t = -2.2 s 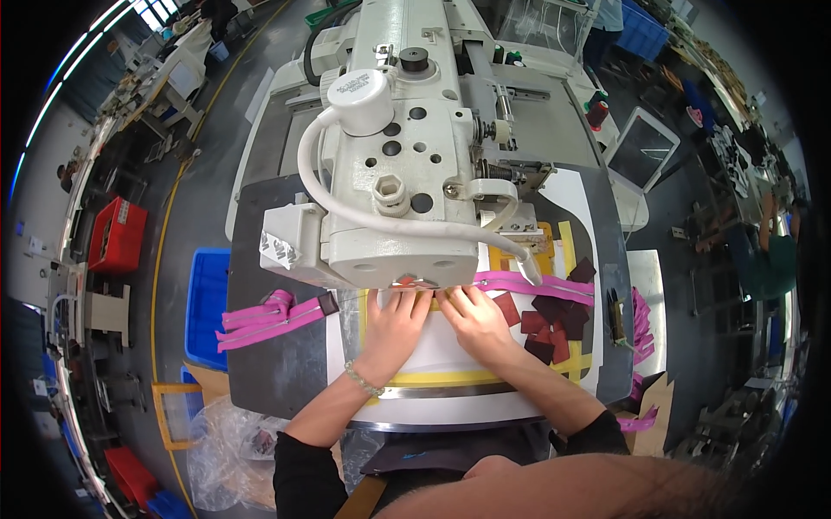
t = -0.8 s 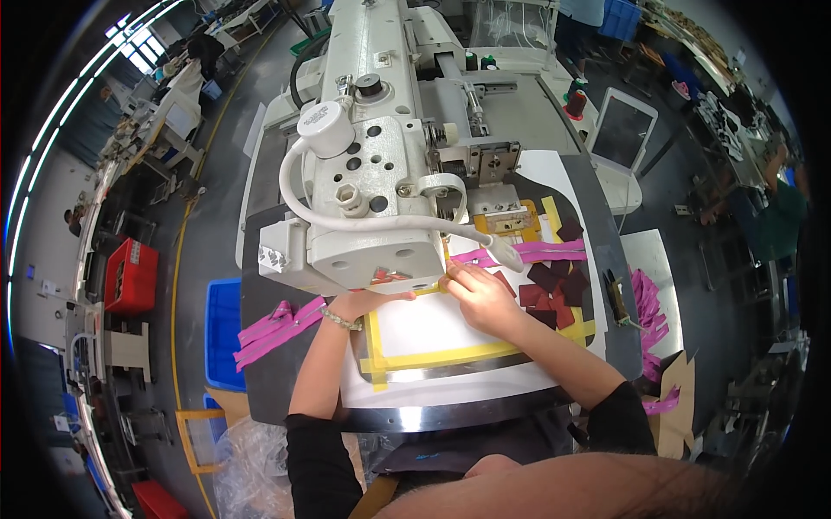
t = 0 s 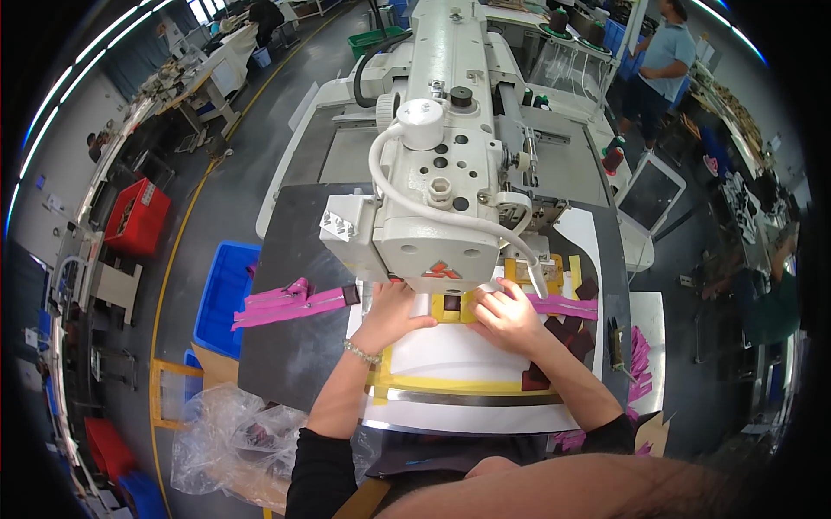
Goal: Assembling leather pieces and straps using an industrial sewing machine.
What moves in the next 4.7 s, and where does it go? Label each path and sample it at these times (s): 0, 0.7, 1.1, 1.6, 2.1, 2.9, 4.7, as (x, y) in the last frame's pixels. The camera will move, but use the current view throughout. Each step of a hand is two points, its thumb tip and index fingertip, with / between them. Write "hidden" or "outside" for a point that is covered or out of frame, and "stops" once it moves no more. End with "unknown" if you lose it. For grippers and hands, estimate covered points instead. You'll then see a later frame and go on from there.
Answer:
pink zipper with dark leather tab: (543, 305) (544, 314) (545, 320) (552, 336) (486, 338) (461, 393) (464, 405)
left hand: (433, 324)/(425, 281) (439, 326)/(432, 301) (441, 327)/(439, 303) (447, 332)/(445, 317) (457, 323)/(460, 293) (452, 351)/(451, 355) (460, 356)/(457, 339)
right hand: (478, 322)/(475, 309) (491, 311)/(484, 297) (481, 313)/(470, 294) (513, 352)/(498, 344) (497, 348)/(479, 332) (459, 387)/(469, 354) (457, 373)/(454, 379)

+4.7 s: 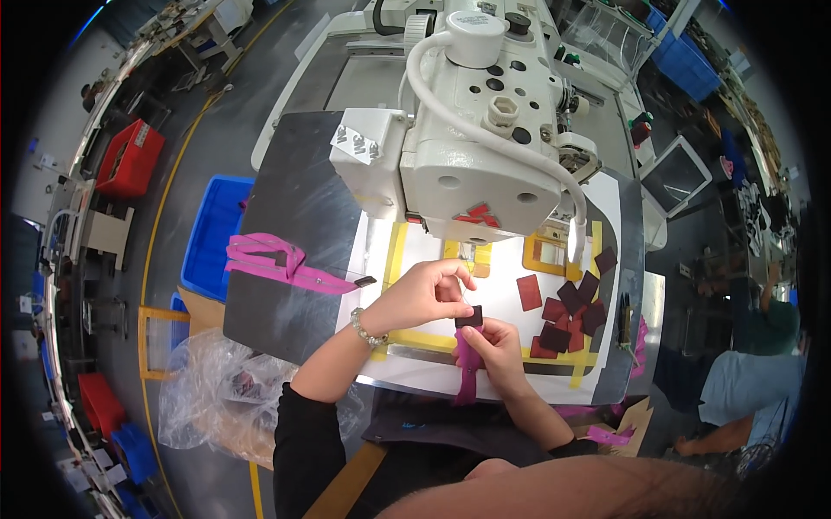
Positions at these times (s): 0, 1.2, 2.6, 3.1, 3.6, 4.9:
pink zipper with dark leather tab: (467, 366) (384, 370) (288, 240) stops
dark burgundy leather piece: (605, 261) (605, 261) (600, 254) (602, 256) (493, 305) (492, 306)
left hand: (471, 313)/(468, 293) (404, 308)/(416, 288) (486, 291)/(497, 291) (478, 286)/(487, 276) (489, 304)/(495, 290) (485, 298)/(474, 295)
right hand: (464, 331)/(460, 336) (493, 342)/(494, 325) (587, 259)/(609, 245) (600, 253)/(608, 252) (498, 306)/(500, 297) (483, 315)/(487, 303)

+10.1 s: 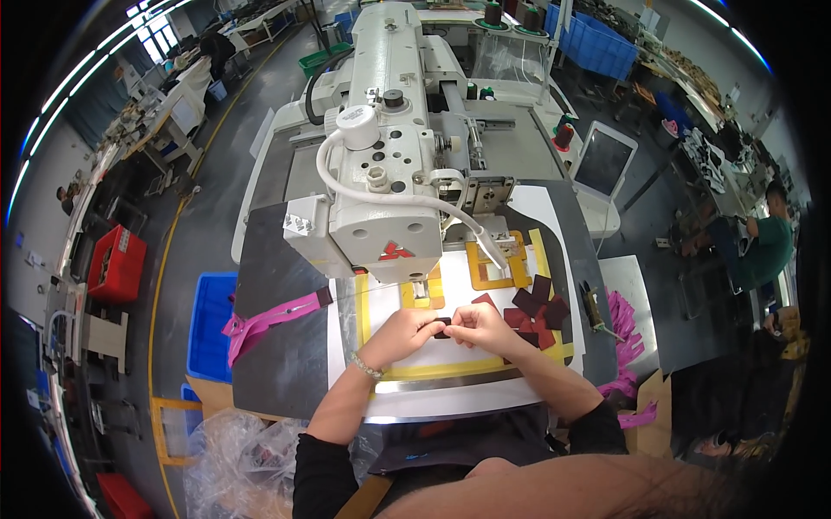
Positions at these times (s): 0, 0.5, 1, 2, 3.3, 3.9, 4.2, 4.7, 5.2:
dark burgundy leather piece: (441, 326) (422, 287) stops
bunch of pink zippers: hidden hidden hidden hidden hidden (618, 373) (618, 373) (616, 375) (642, 383)
left hand: (440, 329)/(431, 331) (419, 305)/(418, 294) (421, 309)/(418, 297) (408, 314)/(418, 298) (403, 315)/(401, 308) (393, 314)/(394, 307) (385, 314)/(384, 310) (380, 312)/(380, 308) (375, 308)/(373, 305)
right hand: (445, 331)/(454, 336) (423, 284)/(433, 292) (422, 282)/(431, 292) (454, 309)/(432, 295) (468, 304)/(456, 296) (651, 404)/(653, 400) (600, 386)/(601, 387) (603, 347)/(605, 364) (633, 362)/(633, 361)

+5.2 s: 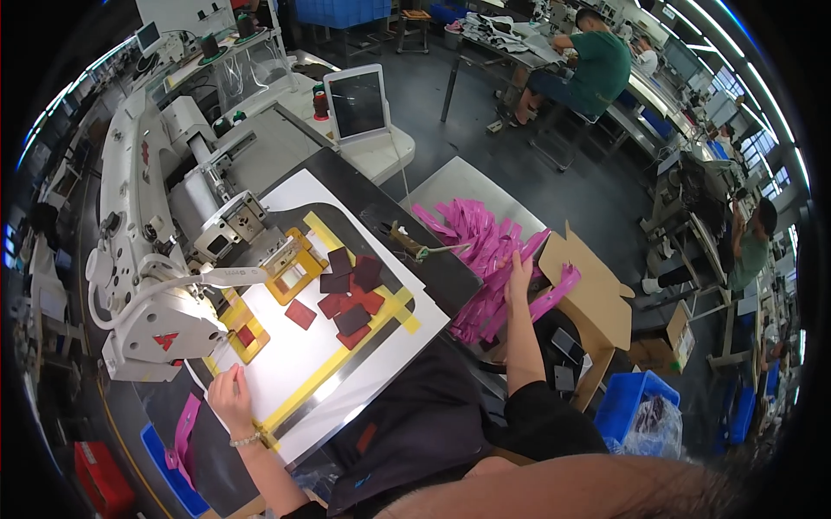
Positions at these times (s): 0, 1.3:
bunch of pink zippers: (509, 275) (254, 422)
left hand: (238, 369)/(235, 369) (303, 399)/(287, 366)
right hand: (516, 250)/(516, 248) (335, 382)/(318, 375)

